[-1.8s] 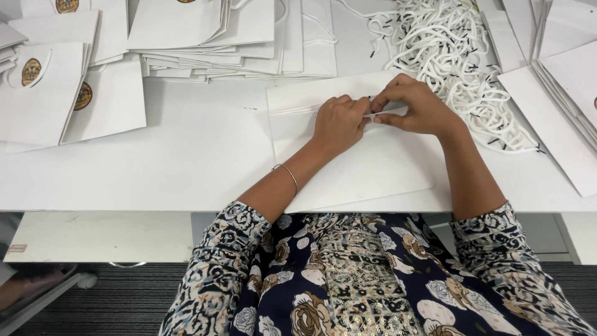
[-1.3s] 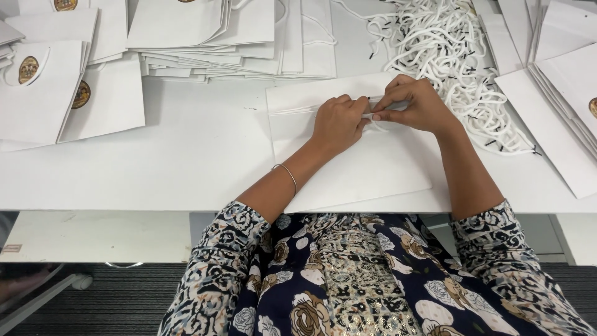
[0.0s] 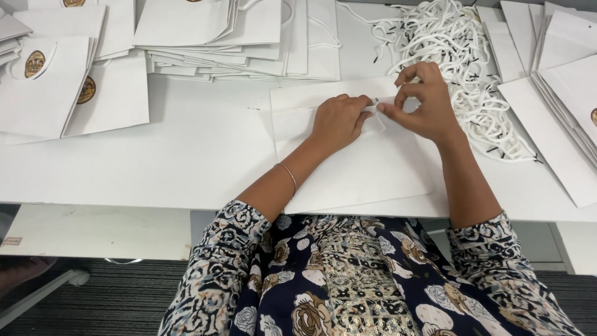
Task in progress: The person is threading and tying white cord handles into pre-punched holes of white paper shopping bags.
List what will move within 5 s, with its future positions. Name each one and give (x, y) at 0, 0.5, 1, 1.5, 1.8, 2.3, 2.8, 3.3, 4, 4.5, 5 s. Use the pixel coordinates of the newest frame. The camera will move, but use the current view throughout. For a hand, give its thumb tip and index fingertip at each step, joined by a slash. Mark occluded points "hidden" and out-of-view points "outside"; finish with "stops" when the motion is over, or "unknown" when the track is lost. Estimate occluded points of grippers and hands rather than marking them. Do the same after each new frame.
white paper bag with round logo: (354, 154) (352, 153) (353, 152) (356, 134) (379, 124) (396, 87) (410, 31) (367, 27) (279, 18) (234, 8) (230, 4)
white cord handle: (379, 122) (387, 136) (384, 130) (383, 151) (402, 154) (412, 142) (388, 65) (327, 50) (223, 15) hidden hidden
left hand: (370, 113)/(366, 107) (369, 114)/(367, 110) (372, 121)/(371, 111) (371, 127)/(389, 110) (389, 130)/(398, 123) (402, 148)/(401, 120) (378, 93)/(325, 52) (378, 102)/(367, 83) (266, 33)/(266, 36) (270, 34)/(190, 27) (293, 47)/(246, 15)
right hand: (383, 104)/(399, 105) (386, 127)/(393, 130) (404, 93)/(405, 100) (401, 96)/(417, 77) (427, 90)/(434, 79) (461, 58)/(462, 44) (465, 55)/(464, 50) (395, 79)/(400, 66) (377, 94)/(374, 91) (365, 101)/(369, 92) (362, 105)/(363, 94)

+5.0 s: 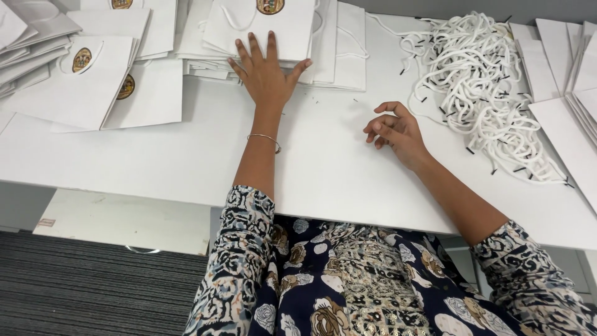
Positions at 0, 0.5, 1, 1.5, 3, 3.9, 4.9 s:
white paper bag with round logo: (257, 23) (250, 12) (247, 19) stops
white paper bag with round logo: (578, 140) (578, 140) (578, 140) outside (374, 155) (372, 155) (370, 153)
white cord handle: hidden hidden hidden hidden hidden (423, 80) (372, 97)
left hand: (312, 64)/(270, 32) (314, 59)/(269, 19) (412, 205)/(418, 165) (405, 201)/(415, 163) (351, 120)/(348, 101) (325, 171)/(349, 123) (327, 166)/(345, 126)
right hand: (376, 122)/(378, 112) (374, 121)/(376, 111) (496, 90)/(512, 81) (564, 124)/(591, 122) (346, 163)/(345, 142) (423, 68)/(429, 75) (392, 89)/(394, 90)

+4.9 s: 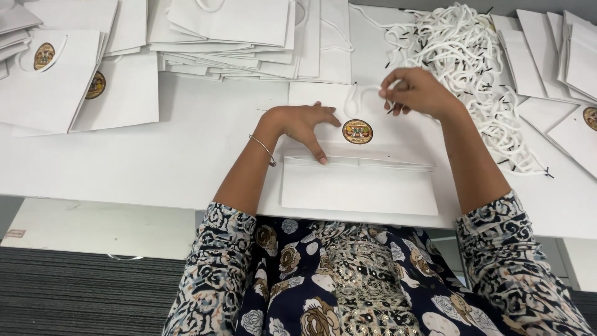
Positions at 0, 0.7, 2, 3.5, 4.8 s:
white cord handle: (362, 95) (362, 95) (343, 101) (361, 117) (361, 110)
left hand: (318, 166)/(336, 125) (320, 165)/(335, 126) (321, 140)/(323, 136) (322, 141)/(319, 136) (357, 164)/(371, 148)
right hand: (382, 87)/(383, 88) (391, 114)/(389, 110) (338, 135)/(330, 133) (363, 95)/(355, 111) (365, 120)/(366, 117)

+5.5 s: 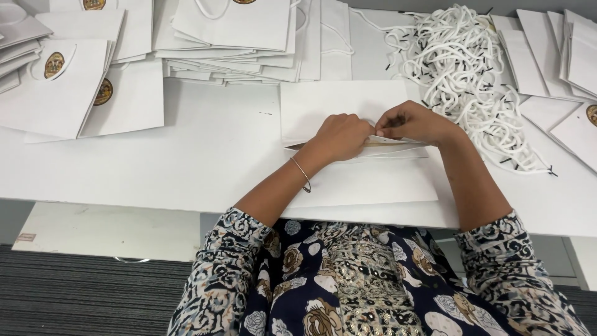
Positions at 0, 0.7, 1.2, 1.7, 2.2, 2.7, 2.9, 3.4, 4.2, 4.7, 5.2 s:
white cord handle: (372, 124) (375, 129) (377, 129) (376, 128) (375, 128) (373, 127) (371, 119) (378, 126) (391, 117) (390, 116) hidden
left hand: (366, 142)/(363, 141) (375, 139)/(364, 141) (371, 136)/(362, 140) (372, 135)/(361, 139) (372, 135)/(362, 139) (370, 134)/(362, 139) (370, 133)/(359, 138) (374, 132)/(356, 140) (374, 134)/(356, 141) (339, 173)/(364, 134) (356, 137)/(363, 132)
right hand: (381, 135)/(376, 135) (387, 137)/(382, 139) (389, 126)/(384, 129) (391, 128)/(387, 131) (387, 131)/(381, 134) (379, 138)/(380, 132) (380, 133)/(383, 121) (383, 128)/(384, 120) (400, 94)/(403, 84) (401, 93)/(402, 84) (385, 146)/(375, 137)

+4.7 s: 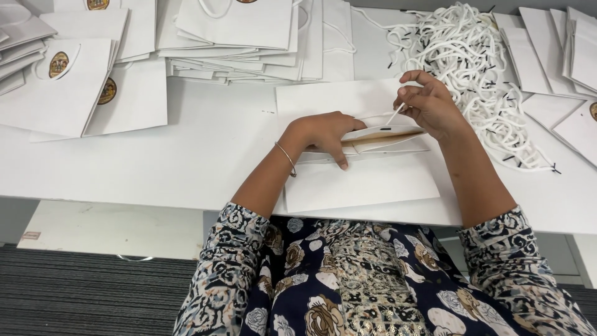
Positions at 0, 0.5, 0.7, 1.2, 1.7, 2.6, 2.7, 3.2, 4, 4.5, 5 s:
white paper bag with round logo: (356, 149) (352, 151) (356, 151) (362, 152) (365, 154) stops
white cord handle: hidden hidden hidden hidden hidden (448, 87) (468, 81) (416, 88) (397, 95) stops
left hand: (339, 171)/(363, 132) (356, 135)/(362, 130) (348, 127)/(350, 120) (330, 124)/(336, 124) (338, 130)/(337, 118) (337, 123)/(336, 112) (337, 126)/(335, 113) (334, 136)/(335, 116) (330, 128)/(335, 114) (323, 124)/(337, 114) (323, 121)/(339, 118)
right hand: (400, 90)/(402, 81) (385, 144)/(375, 135) (390, 121)/(383, 123) (394, 118)/(389, 119) (402, 106)/(402, 101) (444, 86)/(450, 85) (473, 72)/(472, 77) (369, 107)/(362, 100) (341, 123)/(341, 119) (336, 125)/(336, 121) (334, 133)/(350, 119)

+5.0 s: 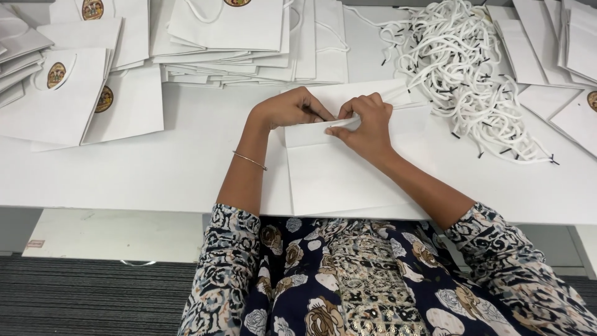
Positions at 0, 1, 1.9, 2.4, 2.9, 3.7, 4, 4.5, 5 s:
white cord handle: (392, 93) (385, 95) (379, 98) (371, 133) (376, 131) (381, 152) (384, 153) (373, 159) (375, 160)
left hand: (317, 123)/(333, 119) (328, 136)/(329, 116) (351, 98)/(340, 120) (356, 165)/(347, 118) (382, 132)/(363, 110) (376, 160)/(360, 116) (379, 162)/(361, 115) (377, 140)/(361, 117) (378, 141)/(361, 115)
right hand: (328, 134)/(343, 119) (354, 106)/(356, 108) (417, 74)/(419, 99) (412, 66)/(421, 90) (383, 101)/(384, 93) (401, 90)/(406, 93) (374, 108)/(383, 109) (391, 113)/(392, 106) (388, 123)/(391, 117)

